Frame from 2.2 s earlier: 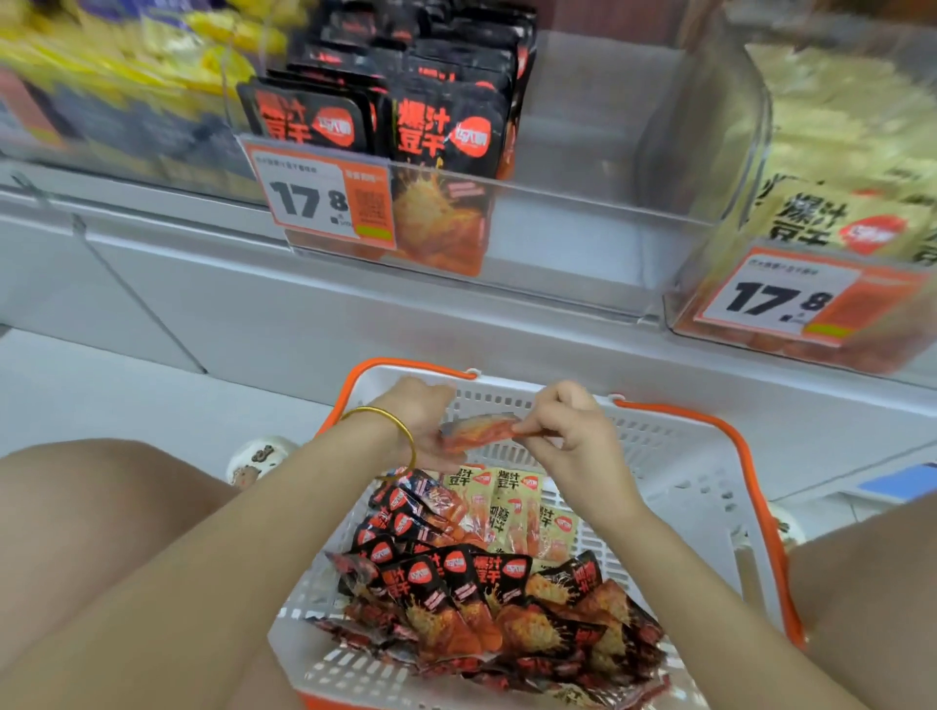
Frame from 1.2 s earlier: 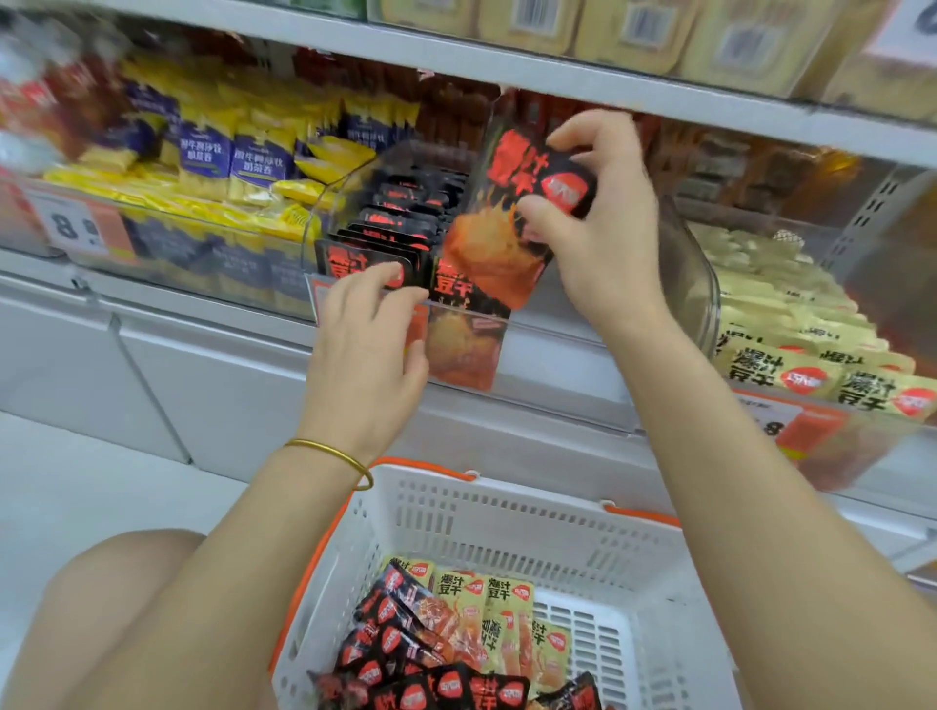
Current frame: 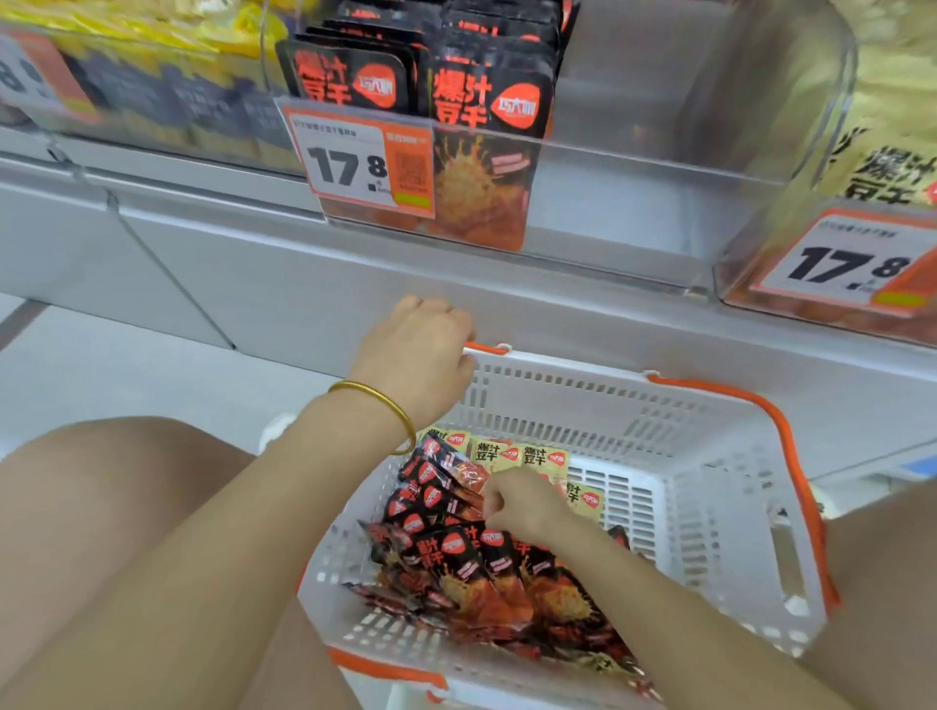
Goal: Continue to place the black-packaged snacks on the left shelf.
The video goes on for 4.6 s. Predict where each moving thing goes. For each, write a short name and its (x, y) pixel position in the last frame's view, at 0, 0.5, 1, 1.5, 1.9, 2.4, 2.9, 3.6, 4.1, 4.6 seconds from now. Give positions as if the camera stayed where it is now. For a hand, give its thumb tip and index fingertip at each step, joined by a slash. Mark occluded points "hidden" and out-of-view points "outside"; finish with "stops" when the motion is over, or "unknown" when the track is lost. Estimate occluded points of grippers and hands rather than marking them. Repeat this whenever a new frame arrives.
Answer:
black dried tofu snack packet: (502, 574) (496, 544) (542, 180) (501, 72) (490, 123) (491, 143) stops
black dried tofu snack packet: hidden hidden hidden hidden hidden hidden hidden (521, 556) (608, 292) (632, 61)
left hand: (469, 342)/(466, 327) (483, 381)/(487, 359) (515, 167)/(508, 146) (467, 25)/outside (429, 101)/(428, 84) (468, 104)/(452, 49) (469, 121)/(474, 58) (516, 393)/(528, 380) (607, 260)/(594, 254) (555, 39)/(537, 51)
right hand: (490, 517)/(493, 524) (499, 508)/(514, 500) (572, 178)/(590, 140) outside (517, 83)/(527, 73) (500, 116)/(545, 105) (580, 118)/(592, 64) (550, 522)/(549, 519) (622, 316)/(627, 280) (647, 38)/(649, 24)

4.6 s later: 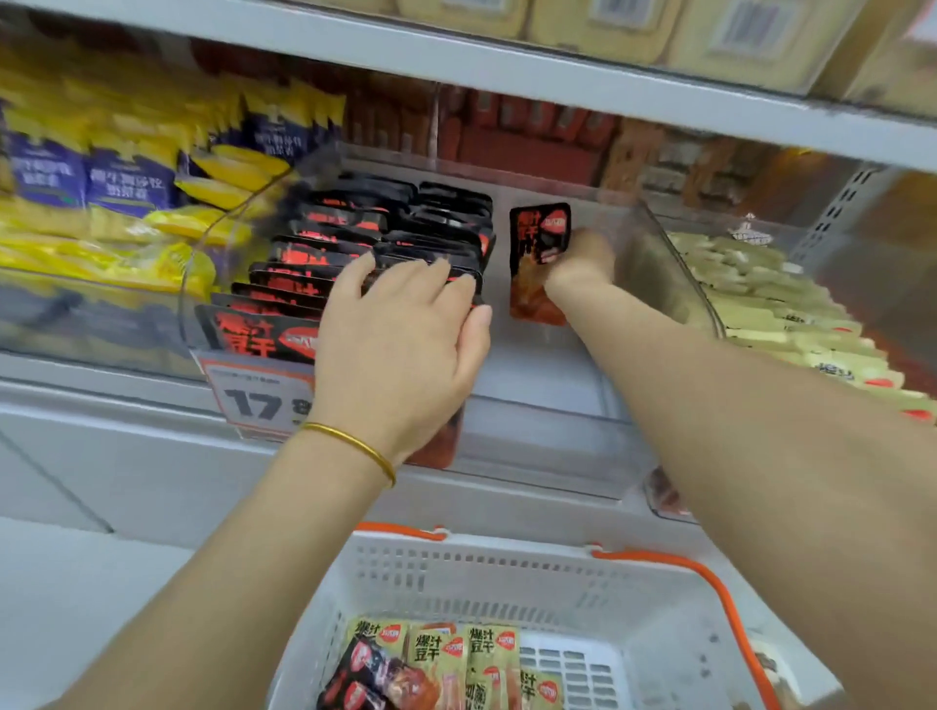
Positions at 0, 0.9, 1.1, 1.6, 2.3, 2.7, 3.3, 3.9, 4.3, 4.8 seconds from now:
black dried tofu snack packet: (539, 263) (515, 241) (511, 246) (511, 246) (511, 246) (511, 246) hidden hidden hidden hidden
black dried tofu snack packet: outside outside outside outside (566, 633) (601, 236) (522, 251) (509, 254) stops
left hand: (476, 304)/(460, 293) (493, 310)/(482, 283) (540, 420)/(538, 395) (562, 613)/(538, 603) (543, 578)/(534, 583) (498, 310)/(480, 279) (472, 340)/(447, 305) (525, 382)/(520, 349) (558, 628)/(543, 607) (549, 634)/(553, 591)
right hand: (550, 258)/(551, 249) (540, 221)/(552, 236) (584, 373)/(604, 412) outside (587, 582)/(591, 560) (574, 265)/(596, 234) (534, 264)/(549, 249) (569, 293)/(601, 303) outside (569, 662)/(566, 664)

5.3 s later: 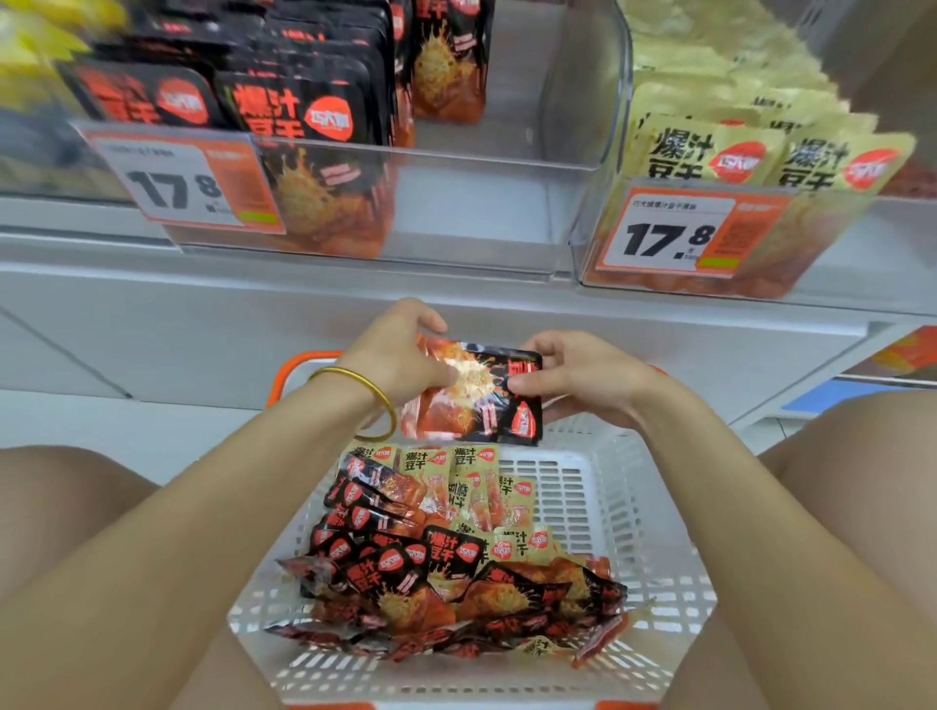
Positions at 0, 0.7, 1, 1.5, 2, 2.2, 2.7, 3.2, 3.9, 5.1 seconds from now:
black dried tofu snack packet: (474, 392) outside (467, 81) (457, 56) (445, 43) (445, 43) (445, 43) (445, 43) (445, 43) hidden
black dried tofu snack packet: (507, 594) (507, 594) (507, 594) (507, 594) (507, 594) (507, 594) (506, 593) (478, 501) (473, 287) (455, 51)
left hand: (457, 369)/(450, 335) outside (367, 95)/(358, 72) (359, 89)/(355, 68) (405, 118)/(413, 99) (466, 319)/(465, 314) (487, 400)/(487, 391) (469, 410)/(470, 397) (448, 238)/(448, 232) (363, 85)/(352, 68)
right hand: (505, 378)/(510, 373) (483, 26)/(495, 1) (481, 89)/(497, 80) (485, 70)/(494, 59) (466, 23)/outside (516, 378)/(515, 377) (495, 568)/(490, 552) (498, 454)/(503, 455) (476, 321)/(470, 270) (490, 82)/(504, 62)

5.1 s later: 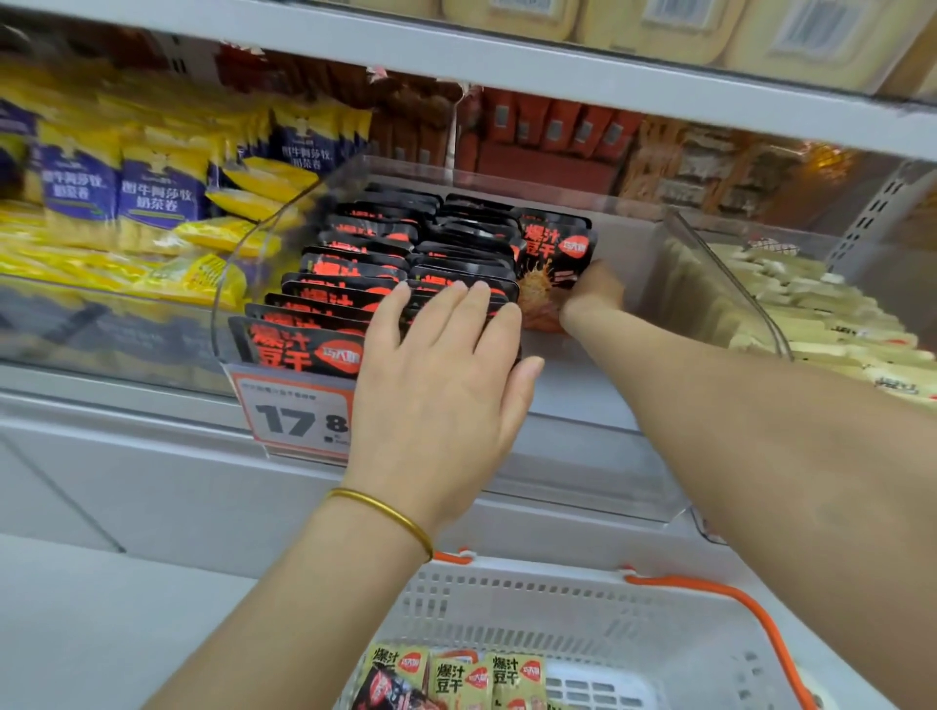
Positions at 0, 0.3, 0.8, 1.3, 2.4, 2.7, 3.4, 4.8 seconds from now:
black dried tofu snack packet: (549, 271) (554, 270) (647, 392) (647, 392) (647, 392) hidden hidden hidden
black dried tofu snack packet: outside outside outside outside (580, 304) (556, 279) (656, 354) (656, 354)
black dried tofu snack packet: hidden hidden hidden outside outside outside outside (639, 643)
left hand: (521, 351)/(495, 317) (540, 355)/(515, 316) (623, 674)/(592, 649) (587, 679)/(571, 654) (529, 372)/(498, 334) (527, 357)/(496, 334) (601, 524)/(599, 495) (604, 559)/(625, 488)
right hand: (575, 295)/(587, 279) (602, 262)/(594, 253) outside outside (572, 290)/(579, 292) (575, 303)/(574, 304) (633, 559)/(639, 564) (627, 653)/(629, 615)

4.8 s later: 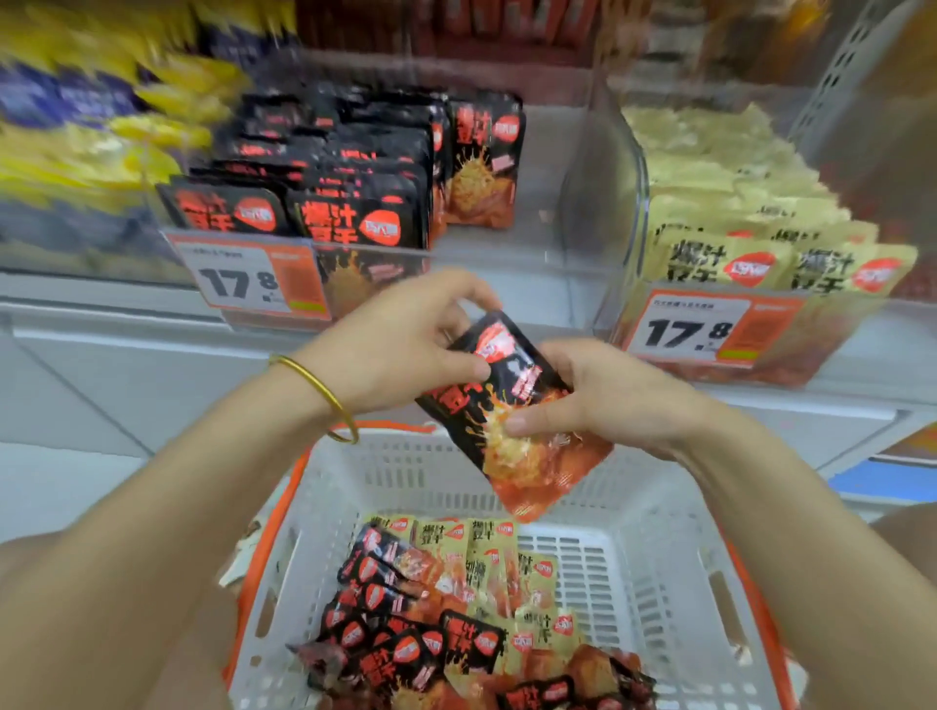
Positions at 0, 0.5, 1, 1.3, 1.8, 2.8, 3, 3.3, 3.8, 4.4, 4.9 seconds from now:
black dried tofu snack packet: (512, 416) (504, 175) (502, 173) (500, 170) (481, 168) (473, 174) (473, 174) (473, 174) (473, 174) hidden hidden
black dried tofu snack packet: (470, 650) hidden hidden hidden hidden (480, 602) (492, 547) (496, 441) (496, 160) (484, 169) (470, 166)
left hand: (488, 359)/(502, 299) (408, 195)/(399, 174) (405, 196)/(393, 171) (404, 196)/(393, 172) (402, 184)/(396, 150) (468, 473)/(475, 457) (490, 488)/(485, 454) (491, 372)/(478, 357) (405, 197)/(394, 175) (405, 195)/(392, 179) (460, 336)/(461, 331)
right hand: (501, 421)/(503, 394) (491, 157)/(508, 151) (513, 158)/(513, 154) (501, 168)/(530, 159) (483, 137)/(510, 109) (483, 560)/(490, 562) (499, 487)/(499, 486) (508, 434)/(502, 409) (481, 193)/(510, 169) (512, 179)/(514, 175) (504, 340)/(518, 332)

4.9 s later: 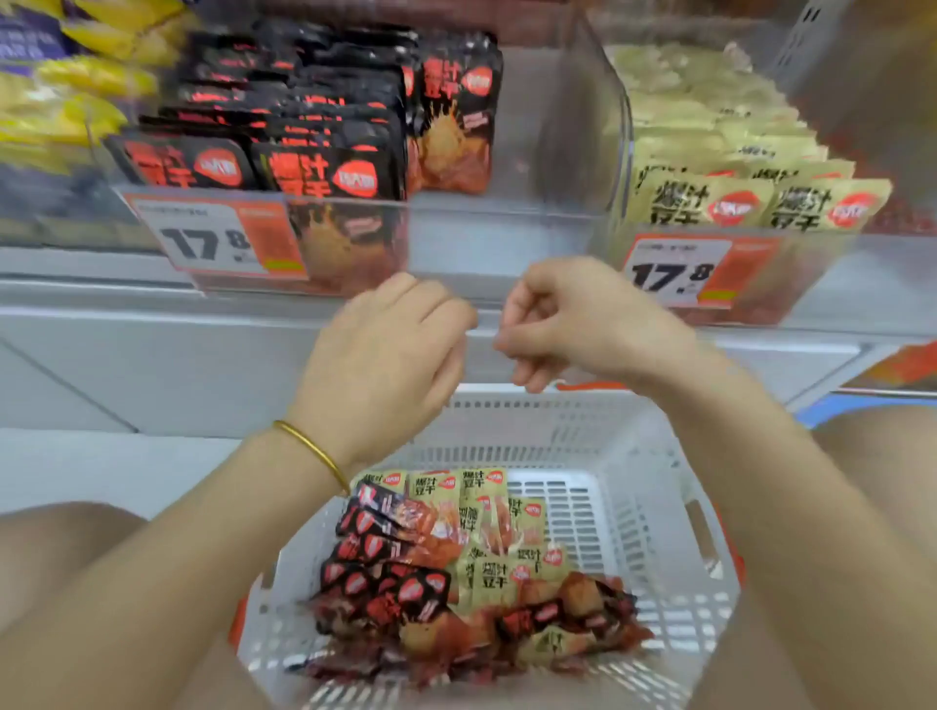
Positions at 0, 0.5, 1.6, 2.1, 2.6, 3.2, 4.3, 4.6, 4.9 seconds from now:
black dried tofu snack packet: (527, 622) (529, 643) (477, 110) (458, 142) (448, 130) (459, 187) hidden hidden hidden
black dried tofu snack packet: hidden hidden hidden hidden hidden (445, 609) (499, 134) (471, 164) (471, 152)
left hand: (452, 318)/(452, 313) (476, 429)/(479, 421) (388, 174)/(375, 138) (389, 178)/(373, 147) (382, 164)/(377, 134) (455, 451)/(447, 440) (375, 124)/(370, 92) (393, 183)/(373, 153) (390, 179)/(369, 150)
right hand: (495, 320)/(509, 312) (538, 620)/(547, 619) (477, 133)/(489, 104) (461, 158)/(471, 147) (462, 134)/(482, 124) (437, 596)/(443, 589) (495, 177)/(499, 155) (466, 181)/(496, 170) (478, 167)/(498, 152)

